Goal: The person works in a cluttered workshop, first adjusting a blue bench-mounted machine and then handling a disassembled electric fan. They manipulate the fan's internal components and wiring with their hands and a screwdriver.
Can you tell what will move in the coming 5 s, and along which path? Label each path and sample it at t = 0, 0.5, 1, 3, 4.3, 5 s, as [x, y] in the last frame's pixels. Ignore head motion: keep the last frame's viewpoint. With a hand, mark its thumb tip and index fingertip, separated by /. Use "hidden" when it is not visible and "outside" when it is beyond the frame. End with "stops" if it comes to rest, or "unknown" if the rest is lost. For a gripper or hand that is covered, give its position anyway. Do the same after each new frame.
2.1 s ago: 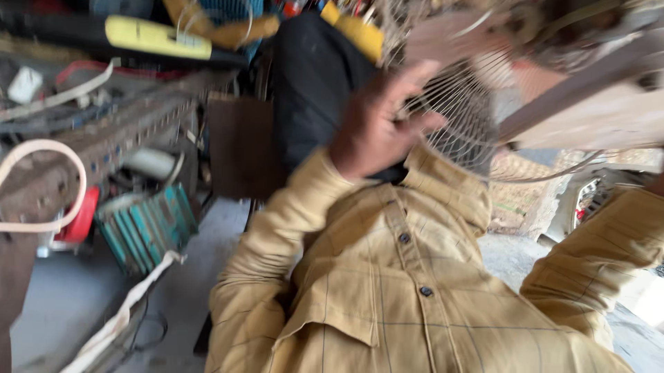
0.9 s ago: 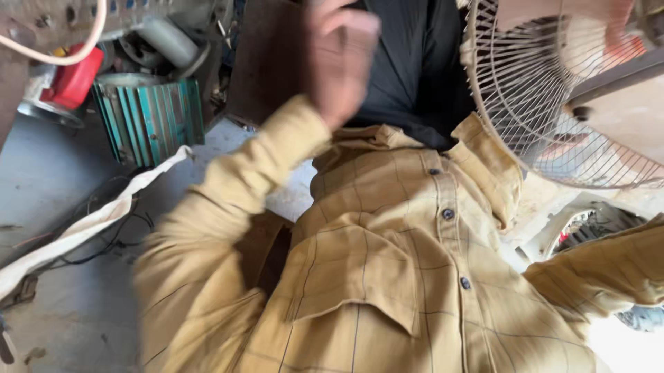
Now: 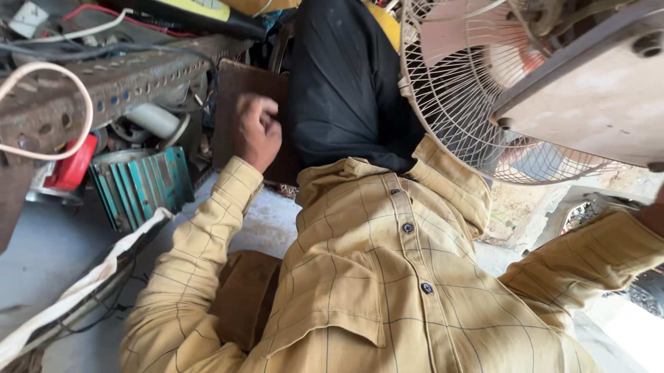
pink table fan with wire cage and exposed motor: hidden [585, 42] [575, 47] [590, 44] [595, 64] [635, 83]
yellow screwdriver: hidden hidden hidden [663, 231] [551, 30] [624, 24]
left hand: [271, 124]/[276, 115] [544, 133]/[547, 19] [538, 125]/[536, 72] [544, 125]/[539, 77] [535, 45]/[535, 17] [603, 51]/[610, 11]

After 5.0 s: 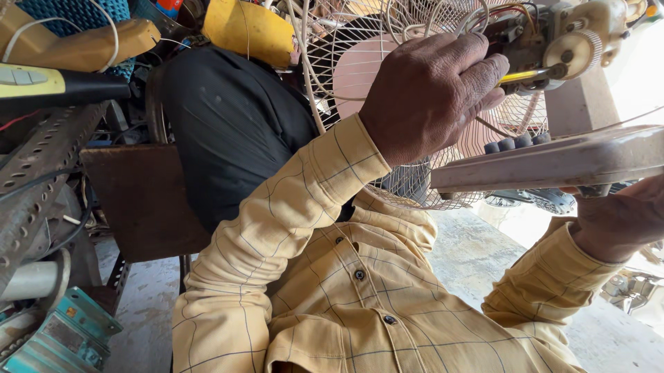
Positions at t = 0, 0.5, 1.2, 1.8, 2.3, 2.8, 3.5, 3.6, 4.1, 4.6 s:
pink table fan with wire cage and exposed motor: [524, 93] [528, 92] [532, 94] [535, 86] [521, 51] [555, 48] [566, 48] [566, 49] [556, 45] [550, 46]
yellow screwdriver: [516, 77] [524, 76] [529, 77] [532, 75] [519, 75] [513, 79] [519, 98] [516, 102] [510, 97] [510, 105]
left hand: [502, 101]/[501, 64] [496, 97]/[509, 64] [491, 101]/[513, 70] [525, 77]/[495, 75] [513, 75]/[482, 74] [513, 98]/[494, 71] [497, 97]/[532, 74] [492, 91]/[529, 68] [506, 91]/[528, 64] [519, 94]/[536, 66]
right hand: [549, 180]/[638, 139] [550, 179]/[635, 140] [547, 167]/[635, 125] [547, 170]/[662, 130] [527, 172]/[623, 130] [533, 182]/[641, 134] [537, 182]/[641, 132] [538, 184]/[639, 130] [532, 180]/[637, 128] [529, 181]/[632, 130]

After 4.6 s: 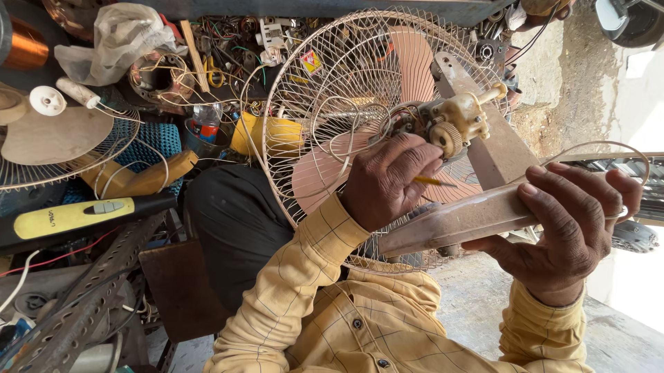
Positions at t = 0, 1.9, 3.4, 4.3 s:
pink table fan with wire cage and exposed motor: [436, 137] hidden [447, 163] [432, 147]
yellow screwdriver: [427, 181] [490, 146] [456, 162] [358, 106]
left hand: [435, 171]/[434, 151] [468, 143]/[462, 119] [456, 166]/[446, 135] [387, 115]/[392, 121]

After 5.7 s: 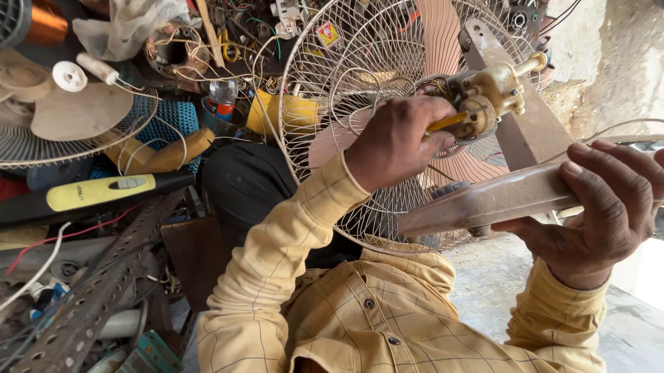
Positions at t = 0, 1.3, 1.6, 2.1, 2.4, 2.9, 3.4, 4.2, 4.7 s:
pink table fan with wire cage and exposed motor: [462, 130] [467, 129] [467, 130] [466, 131] [470, 129] [471, 129] [468, 116] [470, 129] [469, 124]
yellow screwdriver: [446, 122] [439, 116] [442, 116] [439, 115] [458, 143] [459, 154] [455, 161] [436, 150] [438, 145]
left hand: [450, 136]/[450, 122] [464, 141]/[464, 133] [469, 142]/[470, 131] [467, 137]/[462, 126] [468, 145]/[462, 120] [465, 150]/[466, 125] [469, 147]/[476, 124] [459, 139]/[455, 126] [459, 132]/[452, 126]
right hand: [484, 223]/[566, 167] [487, 223]/[570, 169] [488, 222]/[571, 166] [489, 224]/[570, 168] [489, 222]/[572, 168] [489, 217]/[572, 167] [498, 214]/[571, 166] [477, 227]/[560, 163] [479, 226]/[559, 163]

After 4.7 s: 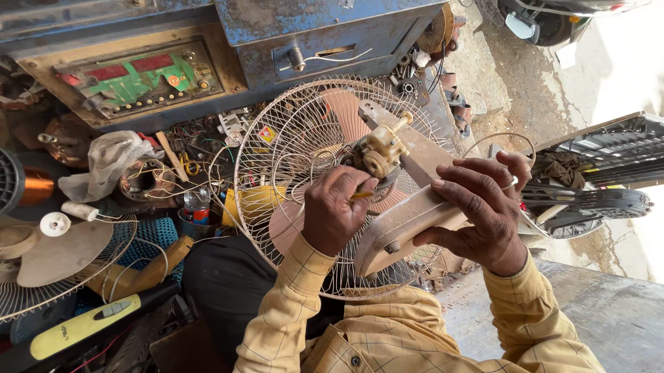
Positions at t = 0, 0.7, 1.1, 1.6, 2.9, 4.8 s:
pink table fan with wire cage and exposed motor: [368, 174] [370, 171] [373, 171] [373, 175] [399, 176] [401, 192]
yellow screwdriver: [361, 195] [363, 189] [363, 188] [364, 184] [390, 199] [377, 180]
right hand: [409, 248]/[435, 183] [409, 247]/[435, 181] [408, 246]/[433, 180] [409, 243]/[434, 178] [457, 218]/[488, 167] [471, 208]/[469, 185]

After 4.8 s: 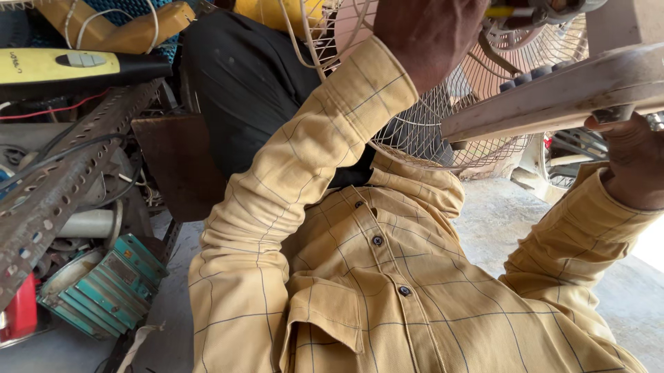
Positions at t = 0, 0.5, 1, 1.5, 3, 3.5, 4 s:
pink table fan with wire cage and exposed motor: [519, 47] [512, 49] [498, 49] [490, 51] outside outside [517, 3]
yellow screwdriver: [501, 11] [473, 6] hidden hidden outside outside outside
left hand: [474, 14]/[469, 1] [459, 26]/[444, 11] [433, 35]/[412, 36] [419, 40]/[399, 42] outside outside outside
right hand: [601, 106]/[638, 70] [592, 108]/[625, 69] [579, 110]/[607, 69] [568, 111]/[593, 67] [572, 109]/outside [559, 89]/outside [570, 119]/outside

